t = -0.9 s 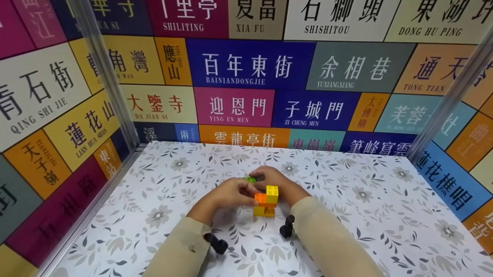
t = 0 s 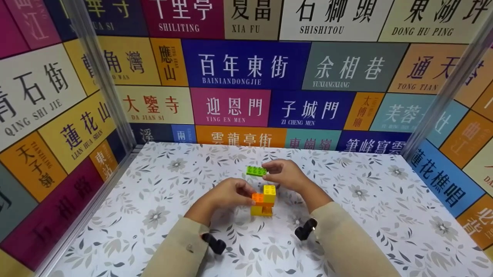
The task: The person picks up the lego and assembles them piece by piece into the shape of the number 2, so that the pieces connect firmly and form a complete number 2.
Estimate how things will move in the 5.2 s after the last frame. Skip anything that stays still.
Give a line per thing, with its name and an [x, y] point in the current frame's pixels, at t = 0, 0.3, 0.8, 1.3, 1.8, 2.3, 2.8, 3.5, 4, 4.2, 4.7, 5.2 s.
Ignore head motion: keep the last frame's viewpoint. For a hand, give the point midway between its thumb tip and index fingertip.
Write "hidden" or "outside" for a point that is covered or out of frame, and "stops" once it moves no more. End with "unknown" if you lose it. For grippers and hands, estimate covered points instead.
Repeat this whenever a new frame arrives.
green flat lego brick: [257, 171] [260, 171] [263, 177] [263, 185] stops
right hand: [267, 168] [271, 168] [275, 173] [275, 180] [274, 183] [274, 184] [275, 184] [275, 185] [275, 185] [275, 185] [275, 185] [276, 192]

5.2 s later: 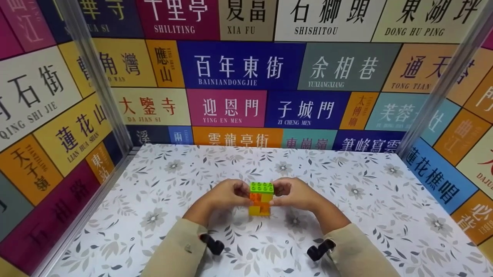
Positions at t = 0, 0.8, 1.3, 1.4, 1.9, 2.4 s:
green flat lego brick: [261, 187] [262, 183] [262, 178] [263, 176] [263, 173] [264, 171]
yellow and orange lego assembly: [260, 204] [260, 201] [261, 199] [261, 198] [261, 193] [262, 192]
right hand: [273, 192] [274, 193] [275, 188] [275, 187] [277, 184] [278, 183]

